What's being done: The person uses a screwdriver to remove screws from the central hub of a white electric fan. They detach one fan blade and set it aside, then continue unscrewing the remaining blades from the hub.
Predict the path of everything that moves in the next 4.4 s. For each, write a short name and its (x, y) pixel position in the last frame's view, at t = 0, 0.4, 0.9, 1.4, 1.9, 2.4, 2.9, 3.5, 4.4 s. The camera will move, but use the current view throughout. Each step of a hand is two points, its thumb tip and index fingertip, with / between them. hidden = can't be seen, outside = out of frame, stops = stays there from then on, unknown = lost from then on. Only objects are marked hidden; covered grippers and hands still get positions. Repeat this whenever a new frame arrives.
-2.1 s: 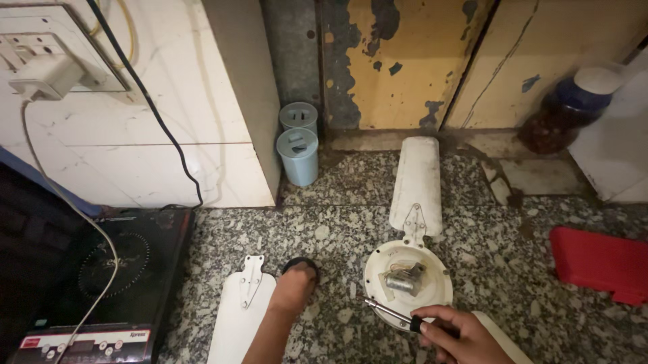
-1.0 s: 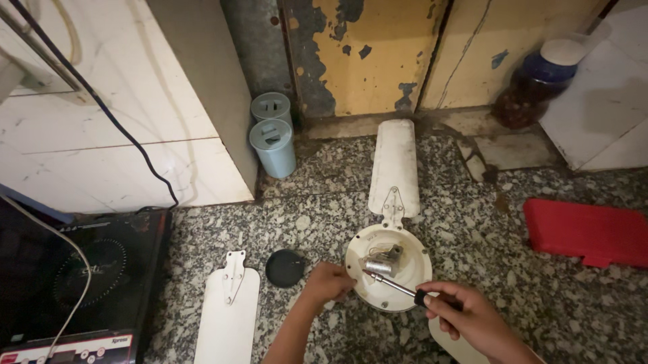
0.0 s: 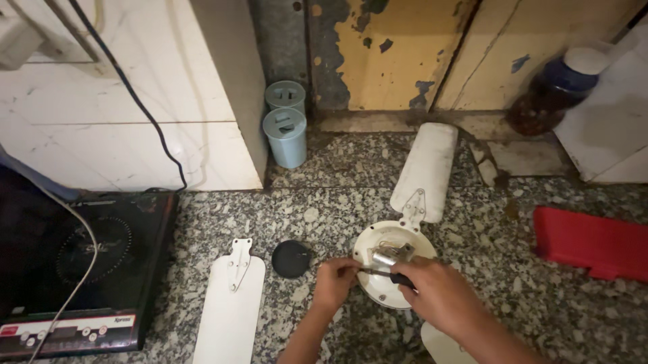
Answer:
black-handled screwdriver: (395, 277) (385, 272) (385, 268) (376, 264) (365, 260) (367, 257) (365, 258) (361, 255) (346, 256)
right hand: (401, 291)/(395, 270) (398, 285)/(384, 266) (401, 280)/(389, 266) (402, 274)/(384, 262) (389, 258)/(373, 257) (386, 256)/(373, 255) (385, 253)/(369, 251) (374, 250)/(358, 247) (342, 247)/(360, 236)

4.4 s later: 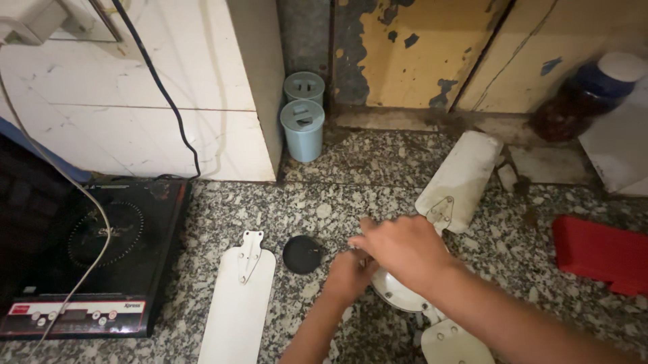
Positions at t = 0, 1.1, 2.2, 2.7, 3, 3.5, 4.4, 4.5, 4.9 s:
black-handled screwdriver: (362, 255) (368, 253) hidden (381, 249) stops
right hand: (359, 246)/(378, 235) (376, 254)/(391, 237) (373, 250)/(395, 243) (377, 257)/(376, 237) (378, 252)/(373, 238) (373, 253)/(389, 237) (388, 251)/(368, 247) (377, 255)/(395, 246) (383, 259)/(406, 249)

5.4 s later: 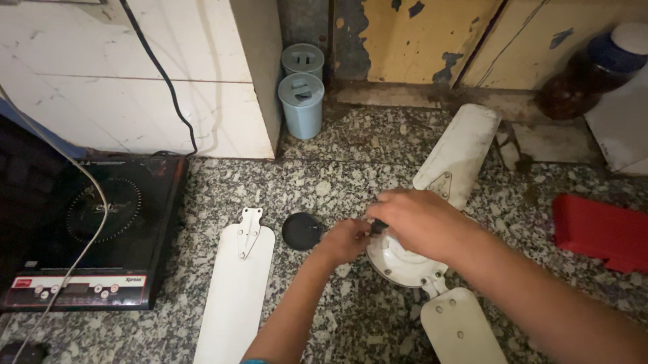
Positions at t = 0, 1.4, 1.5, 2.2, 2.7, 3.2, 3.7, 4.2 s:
black-handled screwdriver: (376, 225) (368, 223) (367, 223) (376, 235) (382, 243) (390, 256) (401, 237) (381, 229)
left hand: (368, 242)/(369, 236) (367, 241)/(365, 237) (367, 241)/(363, 238) (367, 241)/(370, 233) (375, 251)/(375, 231) (386, 263)/(369, 238) (383, 263)/(371, 248) (300, 236)/(304, 229)
right hand: (384, 226)/(364, 215) (366, 229)/(389, 218) (375, 234)/(369, 216) (394, 226)/(376, 220) (403, 246)/(405, 244) (403, 260)/(420, 258) (411, 247)/(416, 235) (386, 241)/(385, 229)

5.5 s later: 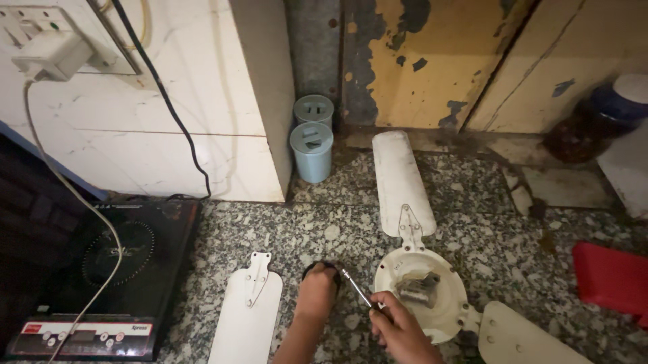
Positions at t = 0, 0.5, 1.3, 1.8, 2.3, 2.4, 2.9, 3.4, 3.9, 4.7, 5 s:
black-handled screwdriver: (371, 303) (370, 308) (404, 302) (439, 327) (455, 339) (454, 343) (420, 325) (414, 325) (430, 329) (430, 329) (423, 327)
small metal screw: hidden hidden (390, 305) (412, 325) (426, 339) (425, 342) (396, 327) (389, 324) hidden hidden hidden
left hand: (329, 278)/(334, 275) (337, 286)/(339, 285) (387, 310)/(388, 304) (409, 328)/(410, 320) (421, 341)/(423, 336) (415, 344)/(419, 339) (391, 330)/(392, 324) (385, 325)/(385, 319) (371, 296)/(372, 295) stops
right hand: (371, 315)/(369, 305) (370, 318)/(369, 308) (396, 306)/(393, 306) (421, 331)/(417, 326) (436, 346)/(432, 341) (432, 349)/(429, 345) (398, 337)/(402, 329) (395, 331)/(392, 322) (412, 337)/(409, 326) stops

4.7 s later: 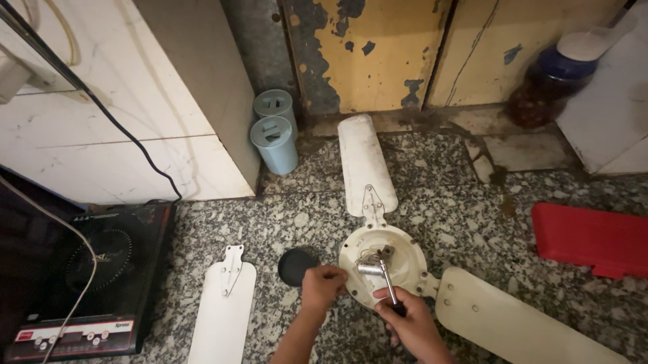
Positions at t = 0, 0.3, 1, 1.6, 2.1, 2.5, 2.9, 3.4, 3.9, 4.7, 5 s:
black-handled screwdriver: (393, 297) (386, 296) (391, 289) (375, 279) (364, 276) (350, 273) (347, 276) (342, 276) (343, 279) stops
left hand: (345, 275)/(345, 276) (343, 275)/(345, 274) (348, 280)/(347, 274) (351, 282)/(350, 273) (352, 282)/(352, 273) (352, 281)/(352, 274) (351, 283)/(353, 274) (352, 284)/(353, 274) (355, 287)/(354, 277) (361, 292)/(357, 281) (359, 291)/(358, 282)
right hand: (379, 306)/(375, 299) (379, 307)/(372, 299) (388, 304)/(386, 281) (390, 291)/(377, 274) (388, 283)/(370, 273) (383, 279)/(362, 271) (379, 279)/(361, 274) (371, 280)/(359, 279) (366, 276)/(361, 275) (379, 280)/(367, 279) (383, 283)/(365, 279)

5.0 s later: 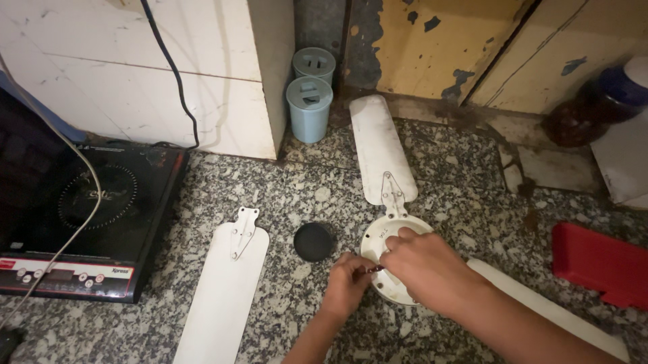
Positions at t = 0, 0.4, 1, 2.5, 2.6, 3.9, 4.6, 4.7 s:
right hand: (417, 277)/(399, 270) (416, 273)/(401, 269) (413, 273)/(397, 269) (400, 267)/(402, 269) (398, 268)/(396, 267) (411, 274)/(395, 268) (417, 269)/(394, 264) (412, 268)/(391, 263)

